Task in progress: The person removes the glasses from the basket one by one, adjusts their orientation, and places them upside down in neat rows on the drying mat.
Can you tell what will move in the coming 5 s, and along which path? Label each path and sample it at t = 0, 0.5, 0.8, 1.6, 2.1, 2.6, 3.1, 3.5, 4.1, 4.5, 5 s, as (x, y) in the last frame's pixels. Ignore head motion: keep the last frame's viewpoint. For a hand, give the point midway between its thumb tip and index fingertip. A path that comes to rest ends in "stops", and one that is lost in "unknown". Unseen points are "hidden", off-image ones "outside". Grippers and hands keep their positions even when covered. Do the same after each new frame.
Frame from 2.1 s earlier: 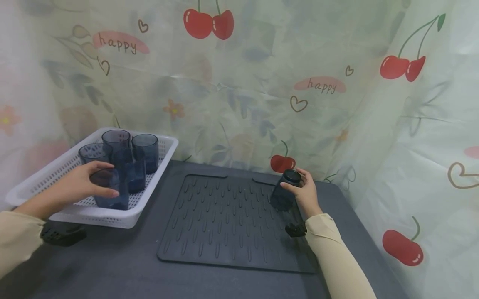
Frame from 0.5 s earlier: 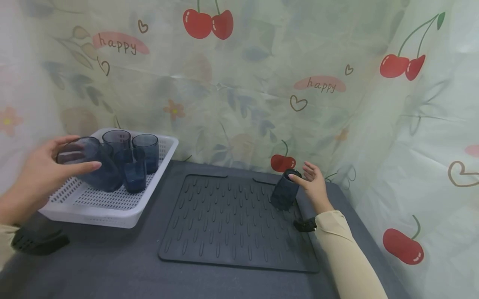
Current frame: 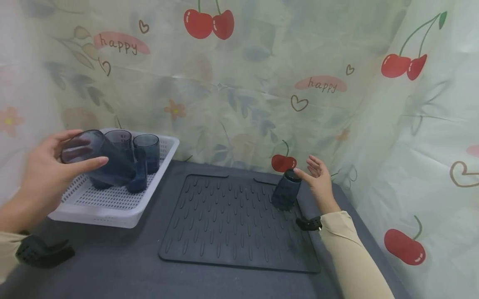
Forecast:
dark blue translucent glass: (101, 159) (116, 152) (129, 152) (163, 165) (181, 177) (193, 180) (202, 181) (206, 182) (209, 185) (209, 185) (213, 185)
left hand: (100, 144) (112, 142) (122, 141) (153, 154) (171, 164) (184, 168) (192, 169) (196, 170) (198, 172) stops
right hand: (300, 161) (300, 156) (297, 156) (282, 165) (267, 170) (249, 177) (233, 187) (226, 190) (222, 192) (222, 193) (227, 190)

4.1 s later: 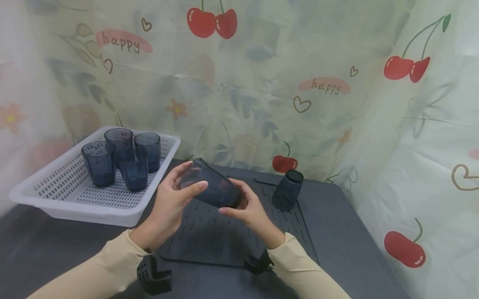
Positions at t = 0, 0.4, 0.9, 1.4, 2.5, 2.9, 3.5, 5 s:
dark blue translucent glass: (210, 184) (211, 185) (215, 185) (222, 187) (233, 204) (234, 202) (236, 202) (254, 174)
left hand: (200, 172) (200, 173) (201, 173) (203, 181) (209, 206) (201, 220) (196, 230) (193, 233)
right hand: (223, 192) (224, 193) (229, 190) (239, 183) (244, 181) (244, 181) (244, 182) (258, 158)

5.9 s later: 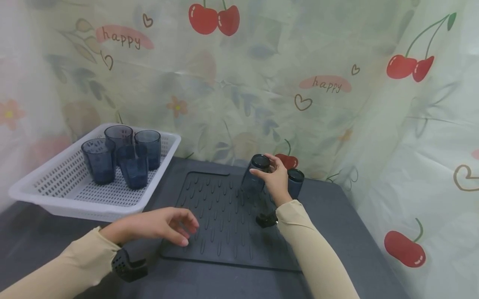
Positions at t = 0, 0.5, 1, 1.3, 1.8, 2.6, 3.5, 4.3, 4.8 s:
left hand: (194, 231) (194, 232) (195, 233) (195, 233) (195, 234) (197, 235) (197, 234) (197, 220) (195, 192)

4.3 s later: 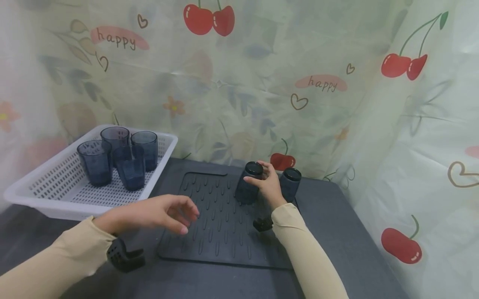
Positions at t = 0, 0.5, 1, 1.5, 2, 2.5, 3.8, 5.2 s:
left hand: (195, 220) (192, 192) (186, 158) (150, 120) (120, 116) (110, 123) (99, 143) (101, 148)

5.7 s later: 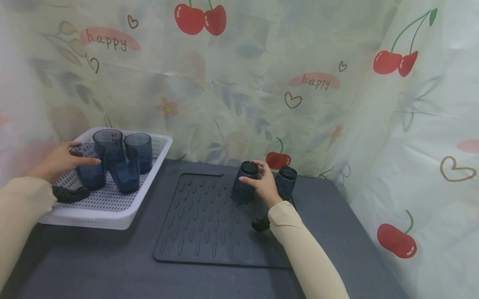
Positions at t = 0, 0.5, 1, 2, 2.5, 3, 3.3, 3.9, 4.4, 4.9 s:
dark blue translucent glass: (90, 165) (88, 167) (87, 170) (85, 178) (89, 174) (86, 164) (87, 161) (90, 155) (105, 150) (124, 149)
left hand: (94, 151) (93, 152) (91, 154) (91, 162) (95, 158) (86, 146) (86, 143) (89, 137) (104, 134) (122, 135)

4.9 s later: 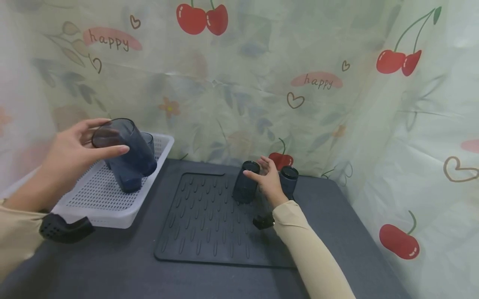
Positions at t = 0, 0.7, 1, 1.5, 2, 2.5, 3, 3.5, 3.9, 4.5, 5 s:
dark blue translucent glass: (126, 148) (153, 160) (162, 164) (175, 172) (183, 178) (189, 182) (193, 185) (194, 185) (194, 185) (197, 185) (206, 188)
left hand: (124, 134) (146, 149) (156, 153) (168, 161) (177, 166) (181, 170) (186, 174) (185, 174) (185, 174) (185, 175) (187, 188)
right hand: (253, 162) (258, 152) (256, 152) (241, 160) (223, 176) (210, 189) (204, 195) (206, 196) (206, 194) (213, 190) (227, 180)

